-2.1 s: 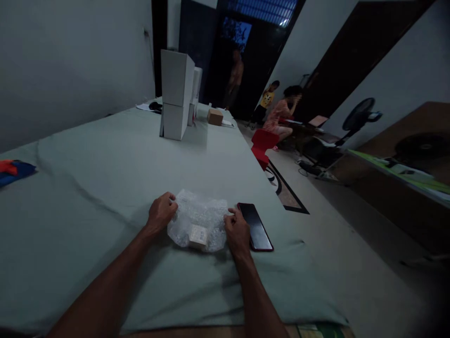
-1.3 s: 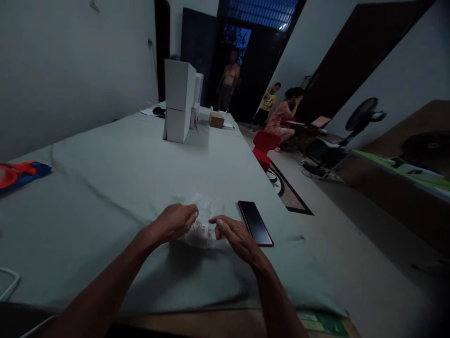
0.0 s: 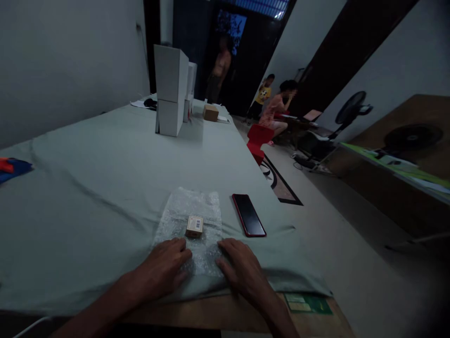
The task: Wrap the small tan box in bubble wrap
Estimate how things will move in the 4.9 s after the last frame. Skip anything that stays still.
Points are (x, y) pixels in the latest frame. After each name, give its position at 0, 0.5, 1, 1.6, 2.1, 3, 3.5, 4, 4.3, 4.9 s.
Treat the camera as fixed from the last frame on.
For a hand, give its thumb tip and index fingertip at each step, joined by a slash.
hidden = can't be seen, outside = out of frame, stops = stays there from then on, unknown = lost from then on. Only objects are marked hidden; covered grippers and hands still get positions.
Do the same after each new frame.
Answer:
smartphone in red case: (248, 215) (248, 215) (248, 214) (237, 236) (234, 247) (233, 248) (233, 248) (243, 242) (251, 224) (256, 227)
left hand: (184, 272)/(186, 269) (209, 279)/(217, 272) unknown
right hand: (220, 260)/(217, 245) (242, 243)/(238, 235) (252, 225)/(260, 218) (246, 245)/(249, 236) (245, 257)/(248, 242) (249, 270)/(243, 255) (246, 273)/(239, 261) (257, 262)/(250, 255) (264, 236)/(259, 232) (244, 251)/(236, 241)

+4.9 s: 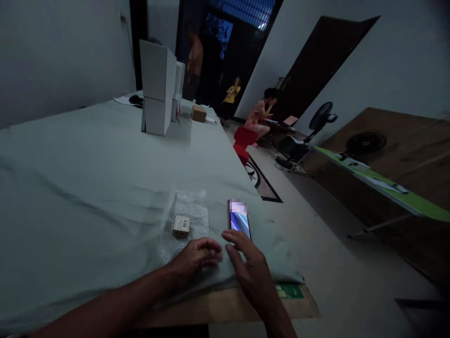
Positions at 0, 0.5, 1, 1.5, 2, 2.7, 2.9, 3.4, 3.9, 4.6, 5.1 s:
clear bubble wrap sheet: (186, 223) (186, 223) (186, 223) (186, 223) (179, 227) (176, 227) stops
left hand: (219, 253)/(221, 248) (223, 300)/(238, 300) (171, 238)/(178, 216) (158, 252)/(170, 231) (150, 266)/(167, 251) (159, 256)/(168, 256) (159, 255)/(166, 259) (158, 259)/(165, 263) stops
right hand: (228, 245)/(221, 236) (194, 221)/(189, 213) (187, 236)/(187, 212) (187, 235)/(186, 215) (187, 236)/(186, 216) (187, 237)/(186, 217) (187, 237)/(186, 218) (186, 238)/(185, 220) (186, 241)/(184, 223) stops

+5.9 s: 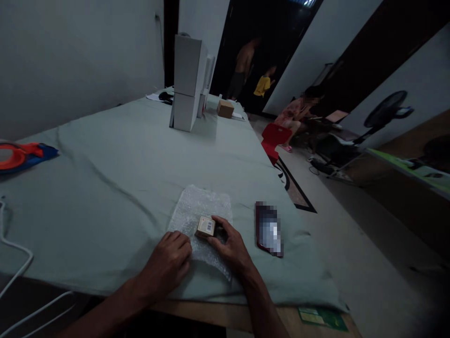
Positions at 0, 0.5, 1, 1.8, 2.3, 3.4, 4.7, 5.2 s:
clear bubble wrap sheet: (201, 225) (205, 215) (205, 214) (205, 218) (204, 215) (204, 220) (207, 223) (201, 216)
left hand: (183, 256)/(189, 259) (198, 233)/(200, 234) (199, 230)/(201, 230) (197, 232)/(200, 233) (201, 231)/(200, 233) (201, 232)/(201, 234) (202, 229)/(204, 226) (200, 229)/(204, 226)
right hand: (211, 238)/(211, 217) (218, 228)/(211, 218) (218, 228)/(211, 219) (214, 244)/(215, 221) (211, 236)/(213, 236) (214, 236)/(218, 238) (222, 227)/(224, 226) (213, 246)/(204, 240)

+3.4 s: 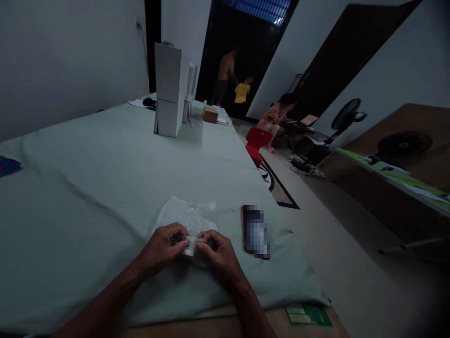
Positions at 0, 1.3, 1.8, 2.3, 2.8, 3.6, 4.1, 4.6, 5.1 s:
clear bubble wrap sheet: (188, 228) (191, 232) (185, 225) (187, 225) (185, 227) (190, 225) (194, 227) (195, 226) (199, 232)
left hand: (185, 242)/(185, 244) (187, 239)/(189, 235) (185, 238)/(189, 234) (171, 235)/(177, 227) (163, 234)/(158, 220) (167, 235)/(162, 237) (177, 232)/(174, 234) (181, 250)/(189, 250) (183, 252)/(195, 249)
right hand: (199, 245)/(203, 247) (206, 234)/(209, 233) (197, 256)/(187, 251) (190, 256)/(184, 246) (190, 253)/(179, 243) (188, 254)/(177, 242) (193, 262)/(181, 248) (203, 265)/(191, 257) (216, 247)/(215, 240)

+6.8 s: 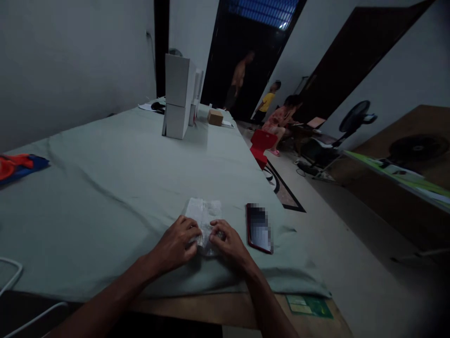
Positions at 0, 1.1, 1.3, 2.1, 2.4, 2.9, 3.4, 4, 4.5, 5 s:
clear bubble wrap sheet: (203, 223) (205, 224) (205, 224) (197, 218) (195, 218) (196, 222) (196, 216) (196, 222) (197, 225) (193, 244)
left hand: (192, 243)/(203, 239) (195, 243)/(203, 240) (195, 242)/(203, 240) (194, 241)/(202, 214) (189, 236)/(196, 215) (191, 237)/(197, 220) (191, 240)/(203, 224) (192, 240)/(200, 234) (190, 237)/(191, 221) (189, 241)/(194, 233)
right hand: (212, 236)/(212, 237) (215, 242)/(221, 227) (213, 237)/(219, 222) (202, 233)/(202, 216) (197, 243)/(195, 216) (206, 234)/(207, 212) (203, 229)/(201, 207) (203, 215)/(206, 207) (201, 226)/(200, 225) (204, 255)/(195, 237)

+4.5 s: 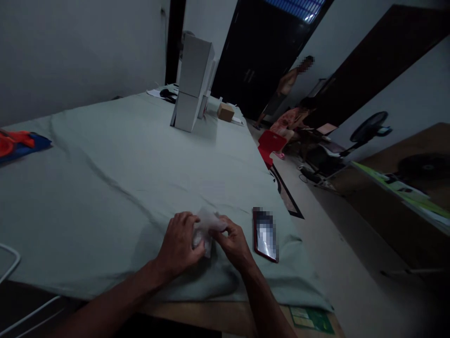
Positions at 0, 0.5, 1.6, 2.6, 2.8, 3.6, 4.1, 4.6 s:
clear bubble wrap sheet: (207, 228) (201, 248) (202, 234) (201, 236) (199, 234) stops
left hand: (198, 240)/(201, 223) (196, 244)/(203, 236) (205, 238)/(201, 211) (200, 233)/(199, 209) (201, 228)/(199, 208) (197, 226)/(198, 209) (198, 228)/(200, 214) (197, 228)/(199, 215)
right hand: (212, 230)/(210, 229) (212, 261)/(205, 241) (209, 236)/(206, 230) (207, 225)/(204, 227) (204, 228)/(199, 228) (201, 241)/(199, 229) (201, 243)/(199, 231) (201, 244)/(199, 233)

